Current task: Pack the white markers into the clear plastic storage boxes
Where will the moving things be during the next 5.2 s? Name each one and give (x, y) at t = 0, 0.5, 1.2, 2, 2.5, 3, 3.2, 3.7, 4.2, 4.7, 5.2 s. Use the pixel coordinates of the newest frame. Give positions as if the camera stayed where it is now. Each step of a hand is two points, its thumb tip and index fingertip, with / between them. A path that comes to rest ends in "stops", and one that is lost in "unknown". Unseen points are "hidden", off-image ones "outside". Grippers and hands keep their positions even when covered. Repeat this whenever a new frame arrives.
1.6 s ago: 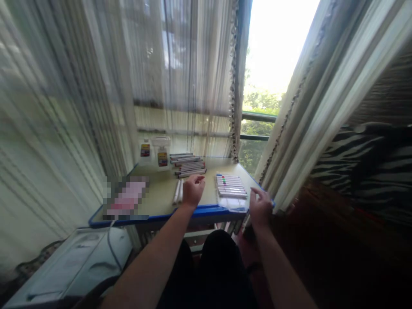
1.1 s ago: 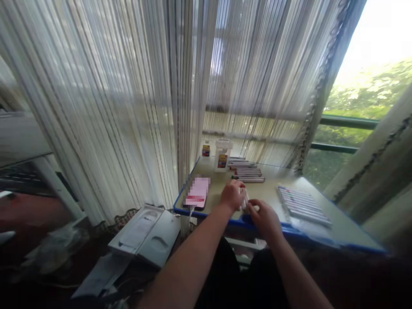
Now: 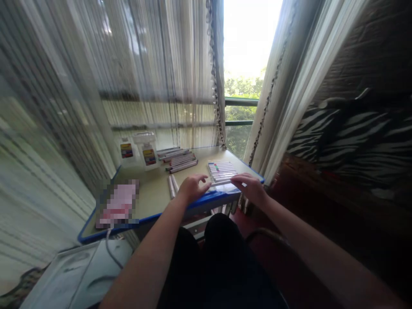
white marker: (221, 183) (226, 177) (229, 177) (229, 177) (229, 169) (228, 178) stops
left hand: (210, 184)/(209, 180) (218, 180)/(218, 181) (218, 180)/(216, 178) (232, 179)/(230, 182) (224, 171)/(219, 167) (221, 181)/(220, 181) (220, 180)/(219, 180) (220, 181)/(219, 182) (221, 181)/(220, 182) (220, 182)/(221, 181) (215, 179)/(217, 182)
right hand: (232, 182)/(229, 182) (238, 174)/(236, 174) (241, 178)/(238, 174) (238, 176)/(237, 165) (239, 176)/(237, 175) (237, 179)/(234, 179) (238, 178)/(235, 179) (238, 179)/(236, 180) (238, 180)/(237, 181) (240, 180)/(239, 181) (243, 179)/(240, 178)

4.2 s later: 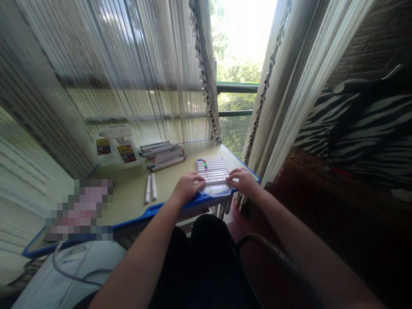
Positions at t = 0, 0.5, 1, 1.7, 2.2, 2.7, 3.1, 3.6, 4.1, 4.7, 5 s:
white marker: (154, 186) (154, 186) (154, 186) (154, 186) (154, 186) (155, 192) (156, 192) (160, 184) (218, 176) (209, 163) (209, 164)
left hand: (204, 182)/(205, 183) (204, 183)/(206, 182) (197, 180)/(201, 183) (192, 176)/(195, 174) (137, 182)/(142, 179) (143, 190)/(147, 188) (144, 191)/(148, 190) (151, 186)/(152, 175) (206, 181)/(210, 178) (226, 167)/(218, 166) (226, 167)/(222, 167)
right hand: (227, 180)/(225, 182) (229, 180)/(228, 181) (233, 179)/(229, 178) (226, 180)/(221, 177) (160, 194)/(159, 189) (158, 198)/(158, 196) (162, 197)/(161, 196) (175, 188)/(170, 187) (236, 176)/(230, 175) (235, 171)/(232, 166) (231, 172)/(229, 166)

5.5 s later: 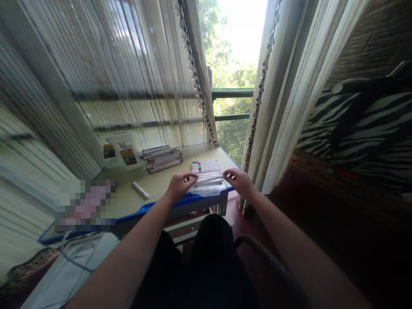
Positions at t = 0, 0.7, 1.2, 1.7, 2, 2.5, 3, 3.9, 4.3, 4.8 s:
white marker: (209, 179) (209, 185) (209, 185) (209, 185) (208, 185) (205, 188) stops
white marker: (140, 190) (140, 190) (140, 190) (140, 190) (140, 190) (143, 197) (145, 195) (133, 183) (139, 186) (147, 183)
left hand: (199, 178)/(198, 175) (197, 185)/(197, 185) (198, 186)/(197, 189) (196, 187)/(197, 185) (195, 186)/(197, 185) (147, 183)/(156, 178) (138, 194)/(147, 184) (142, 182)/(141, 184) (143, 182)/(146, 187) (139, 178)/(144, 179)
right hand: (225, 177)/(223, 177) (223, 183)/(221, 182) (223, 185)/(220, 185) (225, 183)/(221, 183) (225, 182)/(222, 182) (199, 195)/(193, 191) (155, 197)/(151, 195) (157, 193)/(160, 187) (153, 193)/(156, 191) (157, 187)/(159, 185)

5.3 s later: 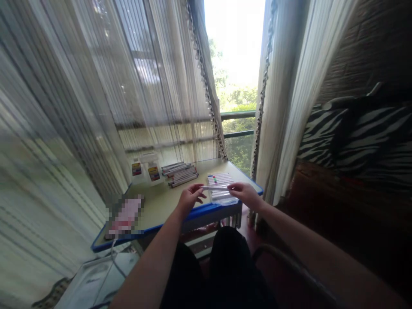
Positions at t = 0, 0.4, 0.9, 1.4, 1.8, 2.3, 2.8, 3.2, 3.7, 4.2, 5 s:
clear plastic marker case: (221, 188) (221, 188) (221, 188) (221, 188) (221, 188) (221, 188) (221, 186) (220, 183) (220, 180) (221, 179) (224, 186)
white marker: (216, 188) (226, 189) (227, 195) (227, 196) stops
left hand: (205, 190)/(204, 187) (219, 191)/(217, 191) (218, 197)/(218, 197) (218, 198)/(219, 199) (217, 197)/(219, 199) (211, 178)/(208, 178) (210, 175)/(205, 169) (209, 174)/(202, 164) (208, 165)/(206, 164) (207, 168)/(207, 167) (212, 184)/(212, 179)
right hand: (230, 191)/(227, 189) (241, 188)/(236, 186) (241, 193)/(236, 194) (240, 194)/(236, 195) (240, 194)/(236, 194) (238, 181)/(236, 180) (225, 168)/(225, 166) (225, 167)/(226, 162) (229, 160)/(230, 161) (232, 164)/(233, 164) (239, 178)/(237, 175)

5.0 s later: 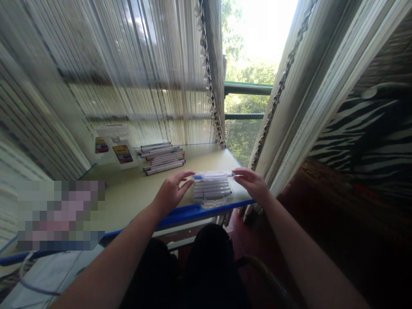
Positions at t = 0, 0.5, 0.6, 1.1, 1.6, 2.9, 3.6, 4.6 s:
clear plastic marker case: (212, 187) (213, 187) (213, 189) (214, 189) (212, 189) (182, 210) (183, 208) (175, 212)
left hand: (194, 182)/(196, 175) (194, 196)/(200, 189) (195, 199)/(200, 192) (201, 204)/(201, 196) (200, 206)/(201, 196) (164, 240)/(166, 223) (167, 234)/(166, 218) (160, 238)/(160, 222)
right hand: (234, 179)/(233, 173) (234, 192)/(231, 186) (234, 193)/(230, 189) (230, 200)/(229, 192) (228, 194)/(223, 185) (206, 215)/(199, 205) (205, 213)/(199, 206) (200, 219)/(195, 212)

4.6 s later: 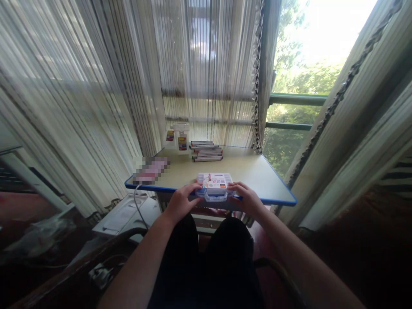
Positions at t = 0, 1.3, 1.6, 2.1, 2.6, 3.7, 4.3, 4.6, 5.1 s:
clear plastic marker case: (215, 185) (220, 187) (218, 197) (218, 203) (219, 202) (199, 168) (200, 173) (201, 172) (208, 167)
left hand: (202, 199)/(204, 189) (204, 195)/(208, 183) (200, 196)/(200, 184) (202, 196)/(201, 187) (203, 196)/(203, 188) (187, 166)/(190, 162) (189, 166)/(192, 162) (191, 162)/(193, 161) (200, 170)/(196, 156)
right hand: (231, 198)/(228, 191) (239, 194)/(234, 183) (240, 196)/(235, 182) (238, 194)/(236, 190) (239, 193)/(237, 192) (213, 159)/(215, 159) (214, 161)/(216, 163) (212, 166)/(216, 161) (219, 168)/(224, 161)

